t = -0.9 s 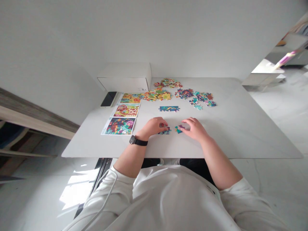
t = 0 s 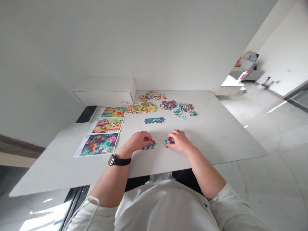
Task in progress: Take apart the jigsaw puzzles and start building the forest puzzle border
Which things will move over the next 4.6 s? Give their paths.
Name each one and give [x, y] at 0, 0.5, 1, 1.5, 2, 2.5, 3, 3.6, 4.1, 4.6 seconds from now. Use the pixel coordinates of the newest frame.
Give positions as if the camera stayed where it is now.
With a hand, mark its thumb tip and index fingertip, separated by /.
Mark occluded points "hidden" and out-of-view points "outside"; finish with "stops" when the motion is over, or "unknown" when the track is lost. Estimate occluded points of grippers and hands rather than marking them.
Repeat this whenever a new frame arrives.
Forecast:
white and light teal puzzle piece: hidden hidden hidden hidden hidden hidden [165, 102] [172, 124] [163, 132] [159, 130]
left hand: [154, 142]/[152, 142] [152, 134]/[152, 135] [152, 131]/[153, 132] [151, 127]/[153, 130] [152, 129]/[153, 131] [153, 128]/[154, 131] [152, 128]/[153, 131] [154, 130]/[154, 132] [160, 135]/[157, 139] [157, 131]/[153, 136]
right hand: [167, 145]/[168, 141] [169, 139]/[169, 136] [187, 112]/[186, 111] [169, 108]/[170, 104] [173, 113]/[170, 109] [167, 107]/[166, 104] [165, 103]/[166, 103] [171, 121]/[172, 118] [162, 129]/[162, 129] [165, 128]/[164, 128]

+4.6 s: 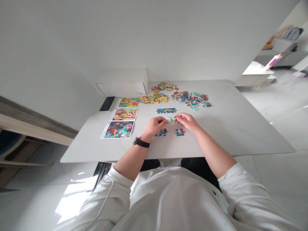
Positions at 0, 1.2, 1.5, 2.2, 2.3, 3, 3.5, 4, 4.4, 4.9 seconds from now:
white and light teal puzzle piece: [171, 119] [175, 125] [181, 126] [191, 130] stops
left hand: [169, 120]/[165, 125] [171, 129]/[172, 122] [174, 132]/[175, 125] [175, 135]/[178, 133] [175, 134]/[177, 131] [166, 130]/[165, 130] [165, 126]/[165, 128] stops
right hand: [176, 117]/[175, 118] [176, 122]/[175, 122] [183, 123]/[181, 123] [189, 129]/[190, 127] [189, 129]/[191, 128] [188, 129]/[191, 128] [197, 112]/[198, 113] [195, 115]/[197, 111] [198, 114]/[199, 111] [201, 111]/[201, 110]

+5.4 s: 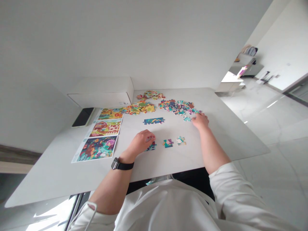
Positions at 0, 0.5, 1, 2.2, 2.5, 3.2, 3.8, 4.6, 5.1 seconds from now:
teal and yellow puzzle piece: hidden hidden hidden [187, 103] [188, 107] [181, 126] [187, 127] [188, 140] [188, 139]
left hand: [154, 138]/[155, 140] [154, 138]/[155, 140] [154, 138]/[154, 140] [152, 132]/[153, 134] [153, 133]/[154, 134] [154, 135]/[156, 134] [177, 144]/[181, 142] [180, 145]/[183, 146] [181, 150]/[187, 146]
right hand: [193, 118]/[195, 116] [192, 116]/[194, 113] [187, 117]/[186, 115] [186, 104]/[187, 104] [187, 105]/[188, 105] [180, 124]/[182, 119] [186, 127]/[187, 124] [188, 139]/[188, 136] [189, 140]/[188, 137]

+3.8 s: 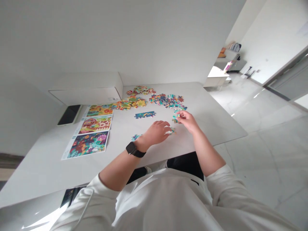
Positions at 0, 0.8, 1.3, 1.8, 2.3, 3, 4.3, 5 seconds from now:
teal and yellow puzzle piece: [176, 118] [178, 130] stops
orange, brown and teal puzzle piece: hidden hidden hidden hidden hidden hidden [156, 104] [163, 123]
left hand: [168, 134]/[172, 133] [171, 136]/[174, 136] [172, 140]/[177, 136] [174, 142]/[179, 135] [171, 130]/[172, 129] [152, 112]/[158, 121] [146, 110]/[147, 112] [160, 122]/[158, 123]
right hand: [175, 118]/[177, 115] [178, 130]/[178, 128] [179, 131]/[179, 128] [180, 130]/[179, 129] [180, 123]/[179, 122] [164, 105]/[163, 104] [157, 104]/[160, 102] [164, 121]/[167, 121]

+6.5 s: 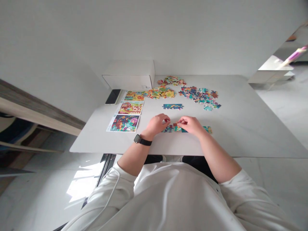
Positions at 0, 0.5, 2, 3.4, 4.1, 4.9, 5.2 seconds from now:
left hand: [169, 122]/[170, 122] [171, 126]/[172, 125] [173, 131]/[173, 126] [177, 131]/[179, 128] [177, 129]/[182, 127] [168, 115]/[170, 116] [170, 116]/[171, 116]
right hand: [178, 125]/[179, 124] [177, 126]/[178, 126] [182, 130]/[180, 127] [202, 123]/[200, 121] [203, 130]/[199, 127] [200, 103]/[201, 100] [195, 101]/[195, 96]

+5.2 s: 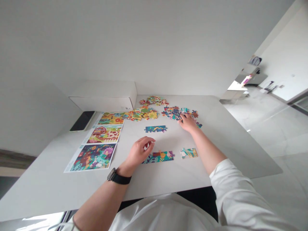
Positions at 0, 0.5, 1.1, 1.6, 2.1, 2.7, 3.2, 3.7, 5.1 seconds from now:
dark purple puzzle piece: hidden hidden hidden hidden hidden hidden hidden [186, 107] [178, 149]
left hand: [153, 143]/[155, 142] [152, 142]/[154, 142] [151, 142]/[153, 142] [152, 143]/[154, 143] [153, 144]/[156, 143] [153, 144]/[155, 143] [154, 145]/[157, 145] [154, 145]/[157, 145] [166, 158]/[170, 155]
right hand: [178, 121]/[179, 115] [193, 119]/[190, 117] [192, 122]/[190, 119] [190, 117]/[189, 117] [182, 116]/[184, 110] [177, 120]/[176, 118] [188, 110]/[188, 107] [184, 108]/[184, 108] [175, 152]/[177, 146]

